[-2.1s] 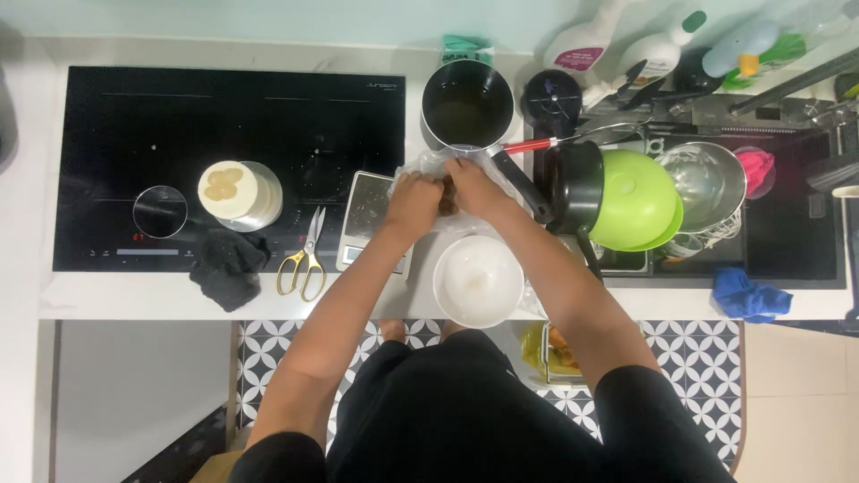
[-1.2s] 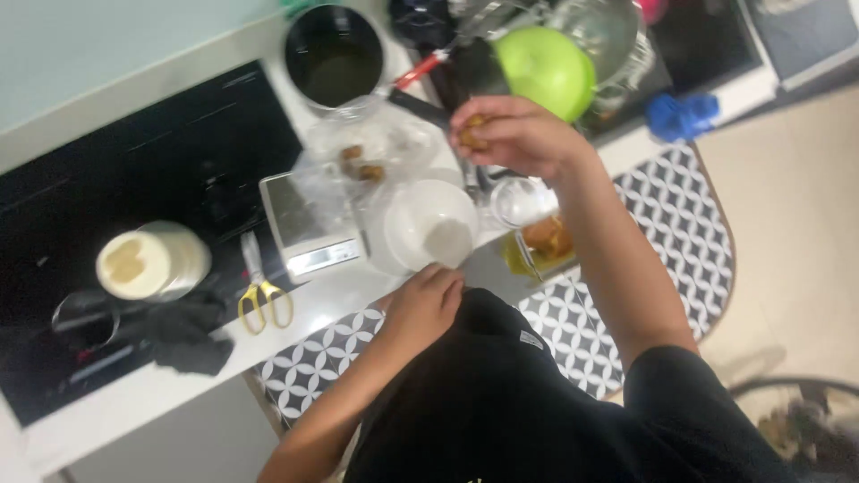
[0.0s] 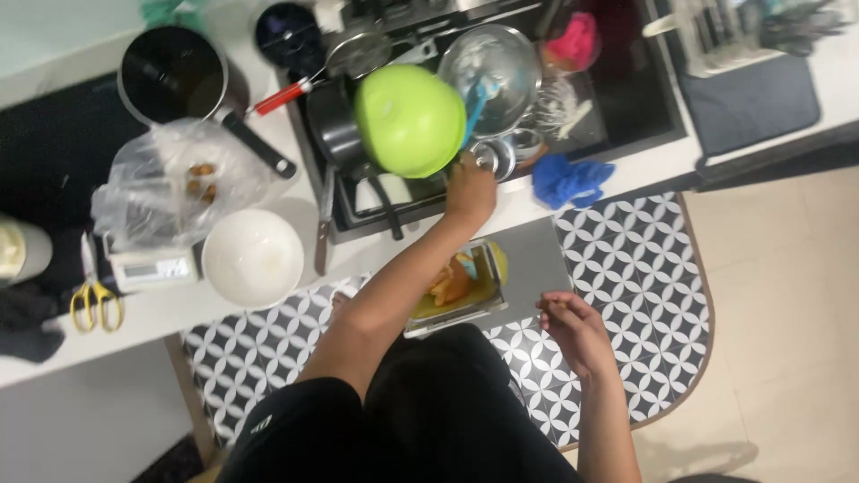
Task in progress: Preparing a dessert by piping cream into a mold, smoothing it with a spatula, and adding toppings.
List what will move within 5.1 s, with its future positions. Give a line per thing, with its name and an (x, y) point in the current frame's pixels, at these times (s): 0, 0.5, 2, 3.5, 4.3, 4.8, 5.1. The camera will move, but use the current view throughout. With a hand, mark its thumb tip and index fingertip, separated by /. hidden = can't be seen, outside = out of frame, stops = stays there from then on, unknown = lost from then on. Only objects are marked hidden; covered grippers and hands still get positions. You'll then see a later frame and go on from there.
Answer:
small clear glass: (491, 160) (465, 168) stops
small paring knife: (325, 221) (314, 211) (468, 300) (465, 291) (466, 302) stops
left hand: (486, 187)/(485, 175) (325, 245)/(309, 229) (463, 320)/(473, 285) (461, 310)/(469, 276) (459, 314)/(470, 284) (454, 308)/(464, 282) (454, 308)/(463, 280)
right hand: (553, 306)/(546, 298) (509, 292)/(502, 280) (480, 297)/(479, 280) (484, 289)/(474, 275) (483, 287)/(467, 296) (474, 291)/(467, 284) (475, 291)/(468, 284)

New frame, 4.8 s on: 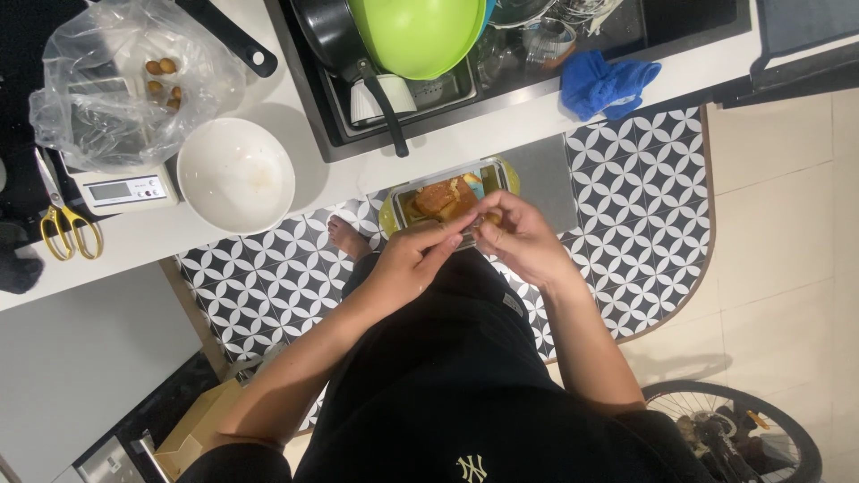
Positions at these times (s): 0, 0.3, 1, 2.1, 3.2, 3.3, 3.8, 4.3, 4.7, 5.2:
small paring knife: (467, 232) (468, 232) hidden hidden hidden hidden (468, 244) (464, 246) (458, 237) (448, 216)
longan fruit: (478, 221) (479, 223) (435, 199) hidden (224, 184) stops
longan fruit: hidden hidden hidden hidden hidden (484, 205) (494, 223) (490, 225) (479, 222) (467, 210)
longan fruit: hidden hidden hidden hidden hidden hidden (515, 234) (515, 236) (498, 234) (480, 232)
left hand: (458, 243)/(473, 212) (459, 244)/(472, 211) (432, 230)/(433, 228) (436, 211)/(438, 181) (443, 207)/(432, 229) (437, 207)/(432, 227) (456, 258)/(478, 222) (455, 259)/(479, 222) (449, 248)/(469, 219) (442, 227)/(455, 195)
right hand: (484, 225)/(477, 215) (485, 223)/(477, 213) (443, 203)/(436, 194) (267, 172)/(284, 165) (477, 204)/(472, 196) (496, 199)/(477, 197) (494, 236)/(498, 211) (482, 236)/(497, 228) (473, 233)/(487, 229) (465, 218)/(477, 215)

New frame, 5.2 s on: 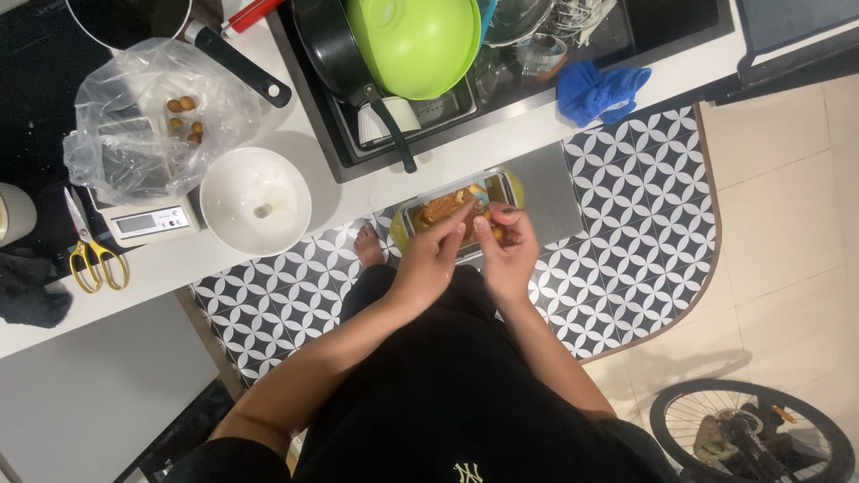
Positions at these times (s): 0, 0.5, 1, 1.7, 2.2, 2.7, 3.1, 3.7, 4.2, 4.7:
small paring knife: (468, 220) (469, 227) (479, 232) (470, 231) (448, 220) (471, 230) (474, 230) (466, 233) (468, 229) (471, 226)
longan fruit: (498, 233) hidden hidden (500, 224) (506, 219) (507, 220) (506, 217) stops
left hand: (464, 230)/(473, 201) (465, 241)/(472, 211) (470, 244)/(487, 215) (462, 242)/(474, 212) (445, 230)/(452, 205) (465, 244)/(476, 214) (469, 241)/(479, 215) (462, 244)/(467, 217) (465, 235)/(474, 212) (465, 242)/(472, 211)
right hand: (482, 222)/(493, 218) (501, 224)/(493, 203) (495, 220)/(479, 212) (483, 225)/(481, 214) (487, 226)/(488, 211) (485, 225)/(488, 212) (488, 225)/(491, 211) (483, 230)/(483, 216) (479, 232)/(483, 218) (484, 226)/(487, 211)

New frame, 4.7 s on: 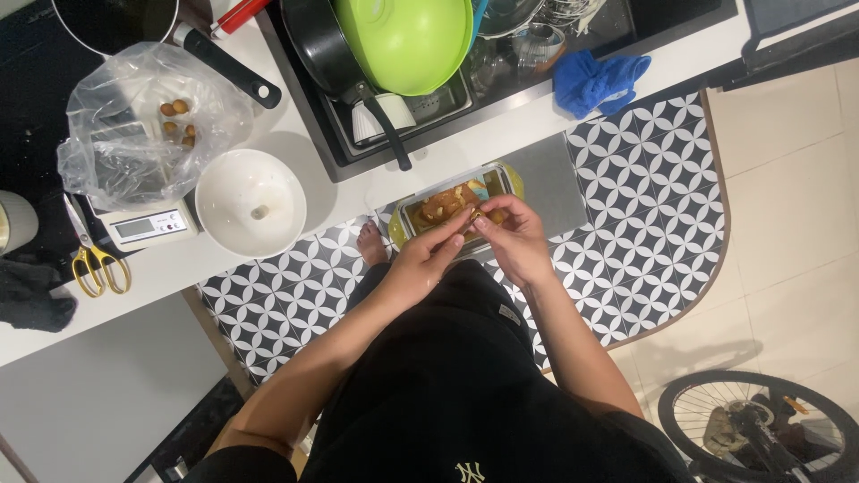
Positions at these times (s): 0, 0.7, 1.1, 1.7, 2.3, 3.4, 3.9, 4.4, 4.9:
small paring knife: (467, 224) (464, 224) hidden hidden (502, 236) (501, 242) (497, 241) (488, 228) (473, 222)
longan fruit: (478, 215) (477, 221) (399, 216) (285, 209) stops
longan fruit: (497, 216) (491, 215) (475, 209) (446, 200) (529, 220) (522, 226) (514, 227) (502, 215) (497, 219)
left hand: (462, 240)/(468, 209) (458, 237)/(468, 205) (432, 240)/(427, 242) (426, 222)/(434, 233) (490, 256)/(501, 217) (495, 260)/(508, 223) (488, 262)/(502, 225) (485, 240)/(496, 208) (469, 229)/(478, 207)
right hand: (481, 223)/(484, 208) (483, 228)/(487, 206) (367, 227)/(369, 213) (446, 211)/(447, 189) (543, 228)/(538, 201) (516, 240)/(524, 220) (511, 240)/(517, 220) (495, 226)/(505, 211) (504, 226)/(501, 209)

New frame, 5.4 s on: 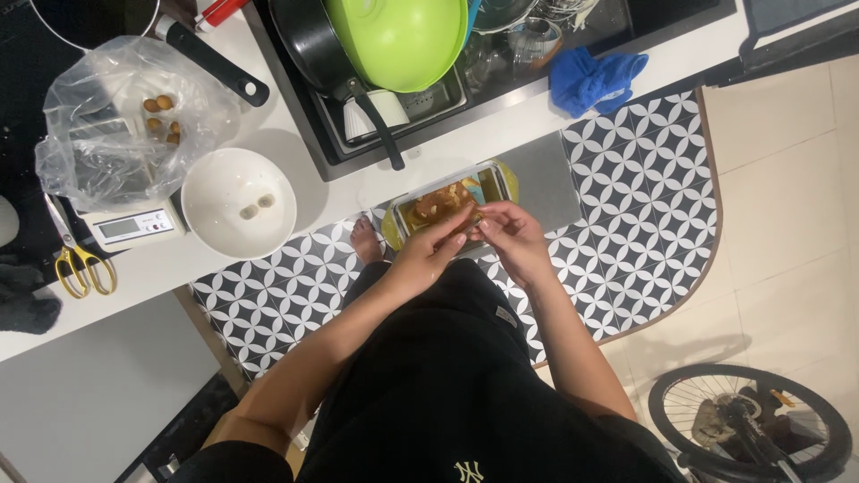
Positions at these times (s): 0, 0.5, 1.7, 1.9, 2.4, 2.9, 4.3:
small paring knife: (467, 223) (453, 223) (465, 230) (461, 225) (446, 220) (466, 228) (468, 224)
left hand: (465, 240)/(471, 205) (448, 227)/(457, 207) (454, 243)/(469, 211) (452, 238)/(463, 207) (441, 230)/(449, 203) (461, 241)/(468, 210) (461, 235)/(470, 210)
right hand: (485, 223)/(481, 210) (484, 223)/(474, 213) (477, 219)/(464, 216) (471, 224)/(464, 205) (474, 238)/(466, 229) (482, 226)/(482, 210) (478, 220)/(484, 207)

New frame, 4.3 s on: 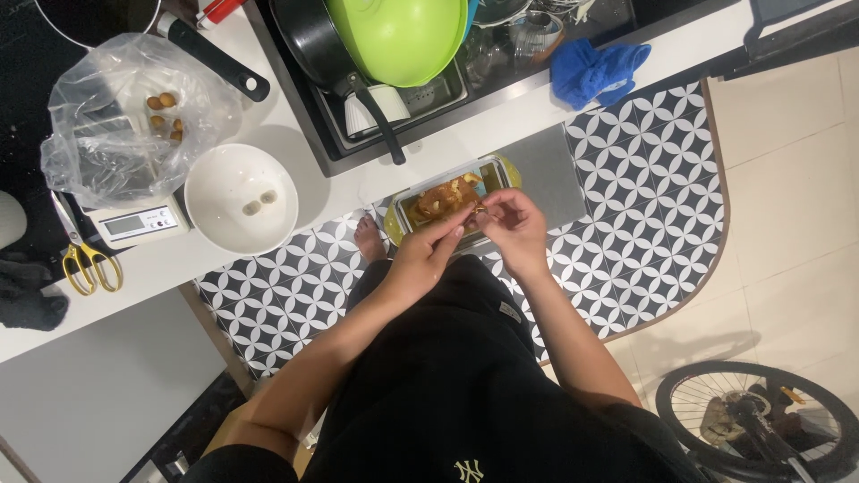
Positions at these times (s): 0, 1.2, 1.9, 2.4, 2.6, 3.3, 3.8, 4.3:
small paring knife: (468, 221) (478, 219) (457, 230) (480, 221) (483, 221) (498, 232) stops
longan fruit: (481, 212) (491, 201) (476, 210) (494, 204) (503, 202) (513, 211) stops
left hand: (462, 233)/(470, 207) (471, 236)/(479, 194) (452, 251)/(461, 203) (472, 240)/(483, 196) (476, 246)/(487, 197) (491, 250)/(505, 204) (486, 248)/(497, 196) (492, 251)/(510, 202)
right hand: (480, 218)/(485, 204) (503, 216)/(502, 194) (474, 220)/(479, 198) (496, 215)/(500, 193) (507, 215)/(512, 190) (507, 217)/(517, 195) (523, 209)/(531, 191) (521, 219)/(525, 194)

